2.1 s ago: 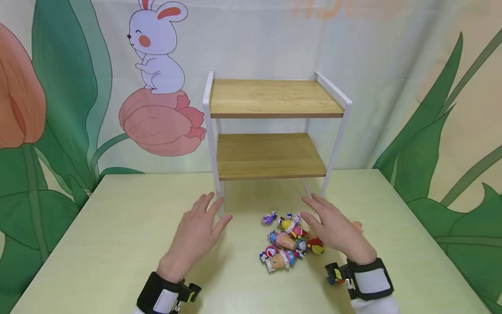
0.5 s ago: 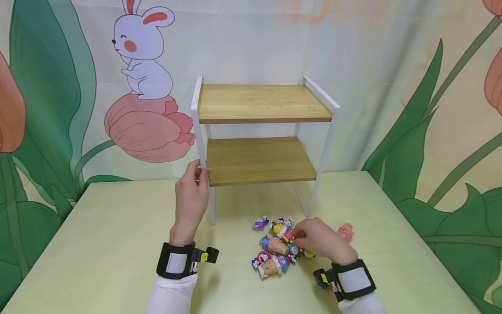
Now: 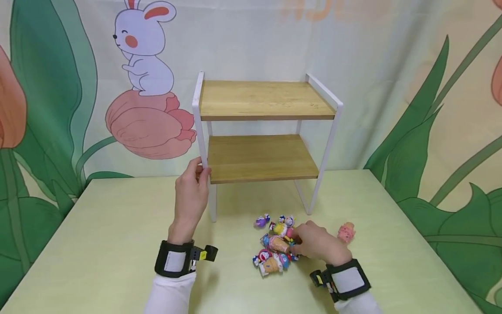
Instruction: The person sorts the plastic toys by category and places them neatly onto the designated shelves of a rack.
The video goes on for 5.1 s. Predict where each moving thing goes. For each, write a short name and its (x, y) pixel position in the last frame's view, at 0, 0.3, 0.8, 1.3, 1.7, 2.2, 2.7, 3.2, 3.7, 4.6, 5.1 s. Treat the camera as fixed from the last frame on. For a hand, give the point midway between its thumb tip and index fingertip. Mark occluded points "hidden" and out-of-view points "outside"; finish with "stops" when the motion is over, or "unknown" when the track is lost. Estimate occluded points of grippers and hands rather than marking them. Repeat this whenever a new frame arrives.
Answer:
teal-hatted Doraemon figurine: (294, 252) (294, 247) (295, 243) (295, 233) (296, 229) (296, 228) (297, 226) (298, 225) (298, 223) (289, 214) (281, 210)
right hand: (282, 239) (282, 238) (279, 235) (280, 227) (282, 222) (281, 221) (282, 220) (282, 218) (282, 217) (275, 210) (268, 206)

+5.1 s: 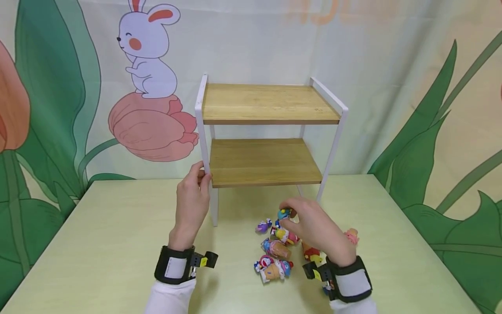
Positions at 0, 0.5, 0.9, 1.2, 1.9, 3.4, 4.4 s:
teal-hatted Doraemon figurine: (284, 215) (278, 209) (266, 199) (256, 187) (233, 172) (218, 164) (220, 167)
right hand: (270, 210) (265, 205) (256, 195) (247, 185) (226, 170) (214, 163) (216, 159)

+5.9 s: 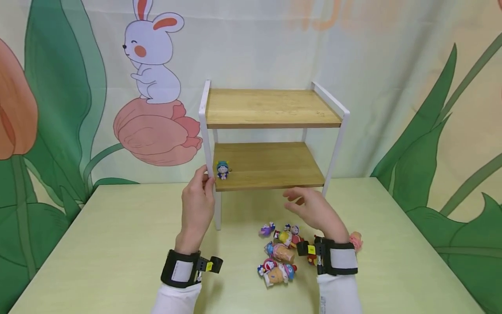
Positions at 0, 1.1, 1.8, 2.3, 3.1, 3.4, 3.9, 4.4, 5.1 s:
white-hatted Doraemon figurine: (293, 229) (293, 229) (293, 227) (293, 228) (296, 216) (297, 212) (296, 207) (296, 204) (297, 201)
right hand: (275, 196) (282, 212) (282, 217) (283, 220) (285, 209) (285, 205) (283, 201) (283, 199) (283, 197)

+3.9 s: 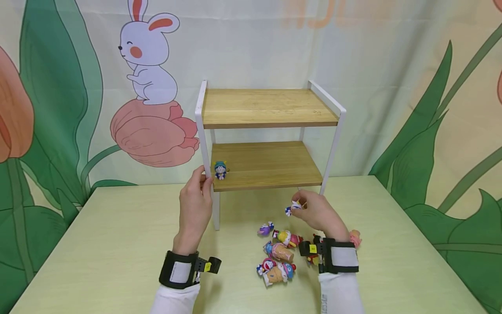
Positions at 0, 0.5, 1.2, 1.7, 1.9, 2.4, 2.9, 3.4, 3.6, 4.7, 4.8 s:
white-hatted Doraemon figurine: (294, 207) (294, 203) (295, 201) (293, 199) (292, 199) (282, 195) (274, 194) (262, 192) (259, 190) (248, 180) (246, 179)
right hand: (281, 201) (281, 199) (281, 196) (280, 195) (278, 194) (271, 192) (263, 191) (253, 188) (250, 187) (240, 177) (239, 176)

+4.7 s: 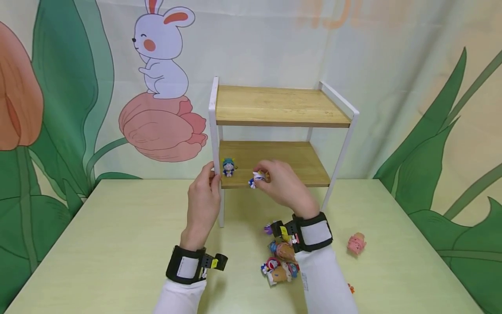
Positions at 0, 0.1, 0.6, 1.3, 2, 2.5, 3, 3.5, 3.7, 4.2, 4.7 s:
white-hatted Doraemon figurine: (256, 179) (255, 177) (251, 172) (247, 168) stops
right hand: (249, 175) (247, 174) (244, 168) (239, 165) (237, 164) (236, 158) (237, 158) (252, 164) (260, 169) (278, 177) (279, 192)

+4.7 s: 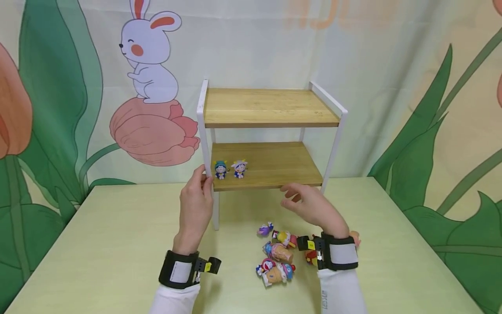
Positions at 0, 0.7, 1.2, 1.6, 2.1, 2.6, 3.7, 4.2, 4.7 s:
right hand: (272, 192) (267, 198) (263, 202) (259, 207) (257, 210) (256, 214) (254, 222) stops

